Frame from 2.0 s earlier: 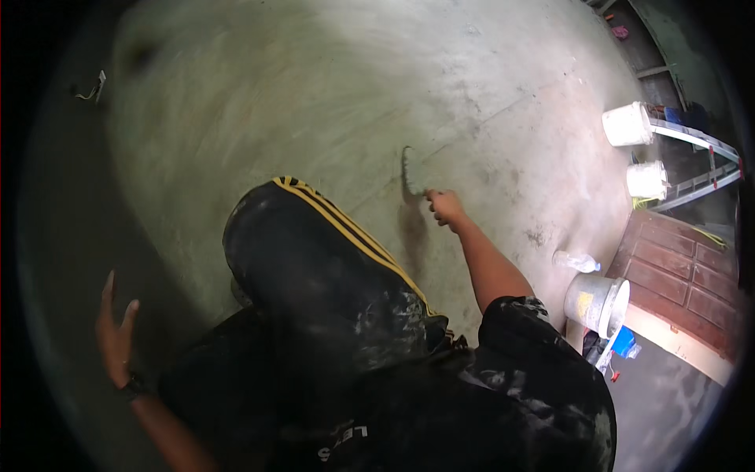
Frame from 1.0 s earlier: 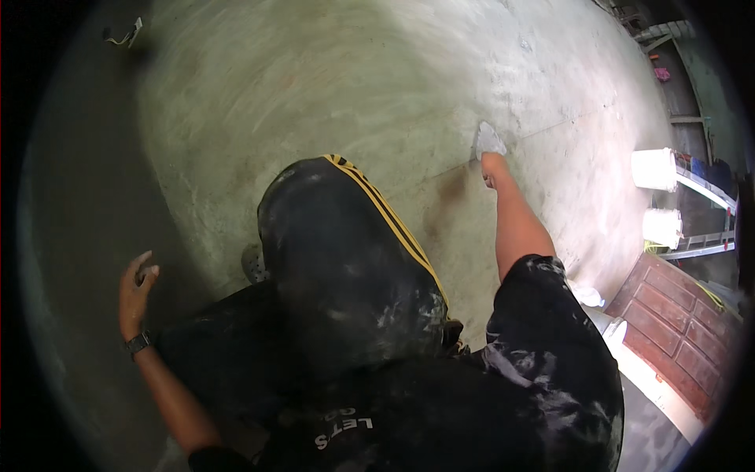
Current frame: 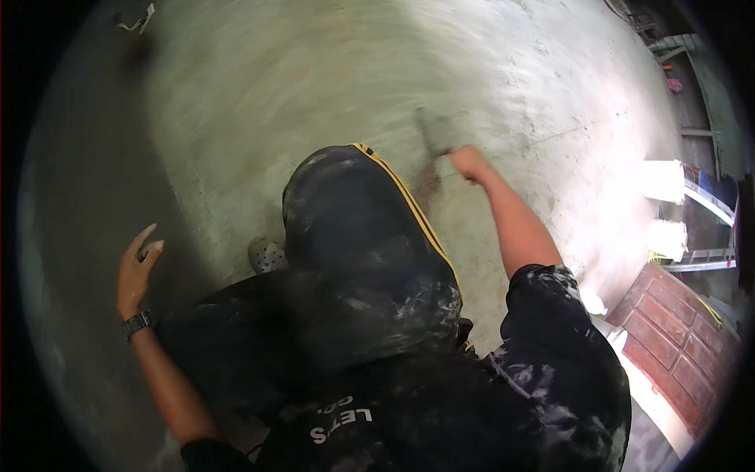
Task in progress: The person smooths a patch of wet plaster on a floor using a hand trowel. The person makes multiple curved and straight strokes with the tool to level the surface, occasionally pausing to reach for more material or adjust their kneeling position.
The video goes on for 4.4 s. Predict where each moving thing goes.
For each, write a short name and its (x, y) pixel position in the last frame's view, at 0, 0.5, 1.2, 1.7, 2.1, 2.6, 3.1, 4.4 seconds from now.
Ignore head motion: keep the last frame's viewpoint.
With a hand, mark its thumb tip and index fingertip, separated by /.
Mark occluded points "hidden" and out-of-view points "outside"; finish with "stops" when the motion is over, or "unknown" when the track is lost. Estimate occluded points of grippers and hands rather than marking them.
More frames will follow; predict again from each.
pointed metal hand trowel with black and yellow handle: (435, 135) (435, 138) (491, 130) (429, 126) (410, 138) (474, 125) (468, 130) (429, 126)
right hand: (447, 151)/(457, 163) (448, 157)/(453, 165) (485, 137)/(483, 151) (439, 136)/(450, 151) (413, 169)/(419, 177) (466, 148)/(469, 155) (458, 162)/(463, 165) (438, 148)/(448, 160)

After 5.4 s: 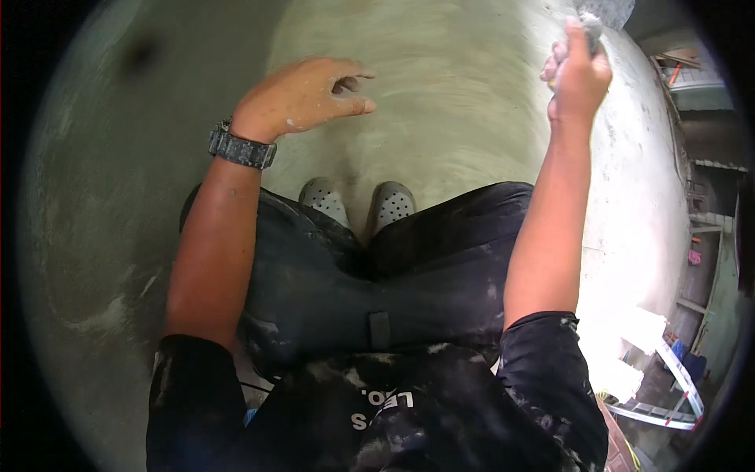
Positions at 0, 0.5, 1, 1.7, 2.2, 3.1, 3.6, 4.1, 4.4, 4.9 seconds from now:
pointed metal hand trowel with black and yellow handle: (599, 14) (583, 26) (582, 38) (583, 53) (582, 49) stops
left hand: (363, 104)/(361, 68) (350, 81)/(344, 56) outside (221, 18)/(227, 17) (223, 16)/(230, 16) (210, 33)/(219, 25) (209, 32)/(220, 25) (211, 34)/(222, 25) stops
right hand: (575, 18)/(570, 28) (570, 30)/(569, 38) (574, 43)/(571, 52) (592, 53)/(578, 60) (573, 49)/(571, 57) (559, 42)/(556, 50) stops

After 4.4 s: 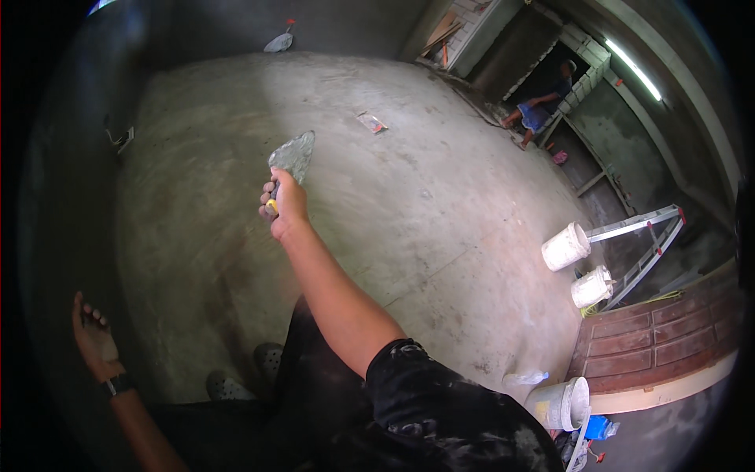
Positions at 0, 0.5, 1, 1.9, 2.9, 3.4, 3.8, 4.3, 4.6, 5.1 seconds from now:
pointed metal hand trowel with black and yellow handle: (291, 159) (293, 157) (294, 157) (295, 159) (286, 158) (307, 159) (293, 158) stops
left hand: (79, 303)/(80, 289) (80, 301)/(82, 289) (82, 295)/(86, 285) (95, 435)/(99, 345) unknown
right hand: (274, 168)/(276, 177) (276, 168)/(279, 176) (278, 166)/(280, 176) (284, 166)/(287, 174) (277, 166)/(279, 174) (302, 166)/(303, 172) (290, 167)/(290, 173) (289, 168)/(289, 173) (294, 167)/(294, 171) (294, 162)/(289, 170)

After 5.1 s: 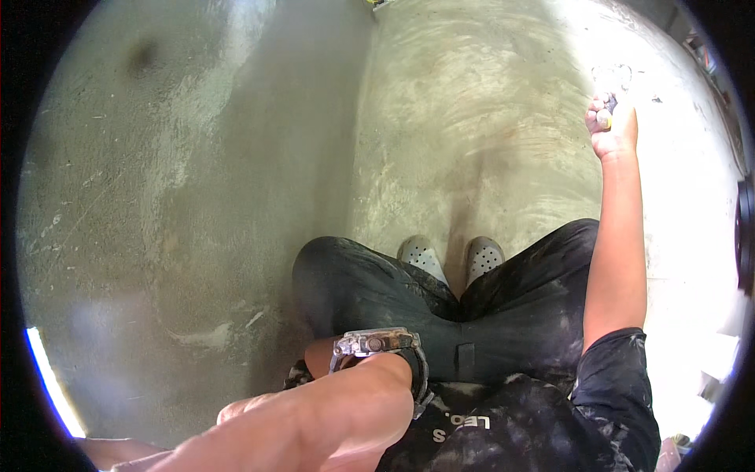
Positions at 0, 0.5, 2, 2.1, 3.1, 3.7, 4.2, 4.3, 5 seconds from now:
pointed metal hand trowel with black and yellow handle: (611, 83) (604, 84) (624, 92) (624, 93) (625, 88) (632, 92) (625, 87) (628, 88) (621, 88)
right hand: (613, 86)/(607, 90) (608, 82)/(602, 89) (612, 90)/(611, 96) (609, 88)/(608, 94) (623, 77)/(626, 79) (630, 79)/(630, 83) (627, 77)/(628, 84) (628, 78)/(630, 85) (621, 82)/(620, 90)

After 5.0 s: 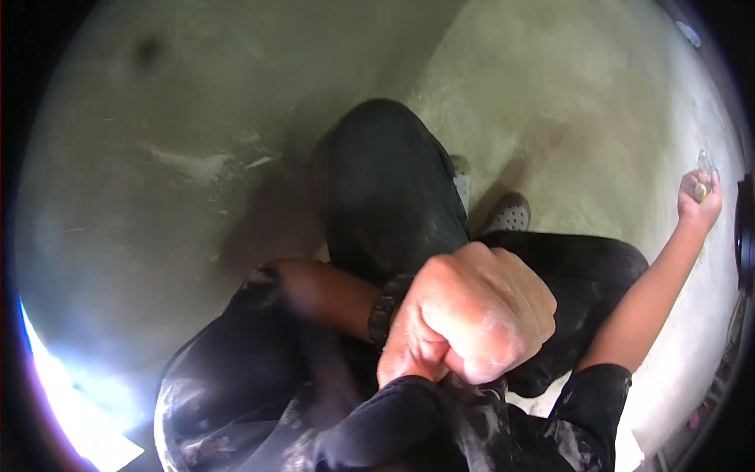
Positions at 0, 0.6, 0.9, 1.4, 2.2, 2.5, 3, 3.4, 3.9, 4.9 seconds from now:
pointed metal hand trowel with black and yellow handle: (705, 172) (700, 177) (707, 171) (713, 180) (606, 247) (612, 263) (609, 215) (553, 178) (577, 215) (576, 198)
left hand: (422, 391)/(455, 355) (471, 427)/(538, 365) (585, 430)/(591, 387) (615, 308)/(588, 290) (534, 281)/(539, 275) (525, 253)/(542, 255) (514, 230)/(525, 227) (502, 220)/(510, 216) (503, 210)/(509, 205) (589, 182)/(624, 151)
right hand: (708, 169)/(704, 173) (704, 170)/(701, 175) (710, 172)/(705, 171) (716, 181)/(710, 178) (605, 264)/(604, 271) (609, 272)/(601, 278) (603, 237)/(600, 239) (563, 200)/(564, 210) (576, 236)/(576, 244) (583, 223)/(583, 231)

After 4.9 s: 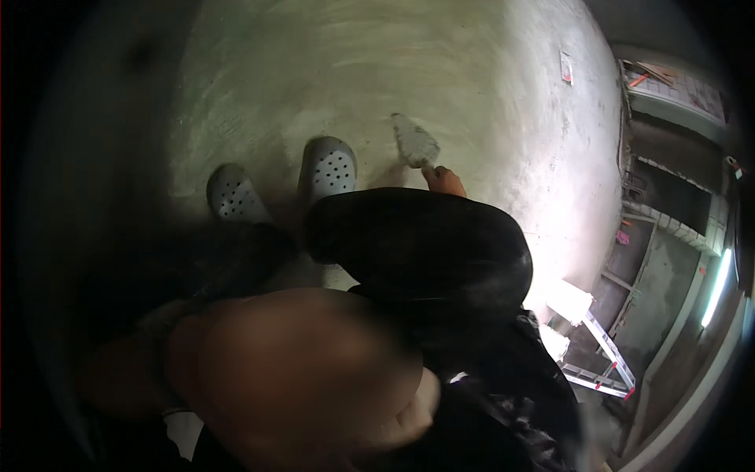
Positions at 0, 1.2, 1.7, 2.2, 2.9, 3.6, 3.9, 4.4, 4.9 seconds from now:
pointed metal hand trowel with black and yellow handle: (415, 144) (414, 149) (396, 151) (422, 149) (432, 146) (406, 148) (393, 151) (416, 133) (463, 143)
left hand: (442, 424)/(530, 392) (335, 323)/(354, 300) (329, 309)/(341, 289) (343, 318)/(354, 293) (340, 307)/(351, 282) (332, 301)/(338, 280) (326, 301)/(334, 279) (331, 305)/(339, 281) (352, 311)/(357, 283)
right hand: (431, 172)/(434, 177) (429, 175)/(436, 180) (417, 171)/(424, 181) (426, 173)/(434, 181) (434, 171)/(435, 172) (426, 173)/(428, 175) (415, 174)/(416, 177) (439, 164)/(442, 166) (448, 166)/(450, 167)

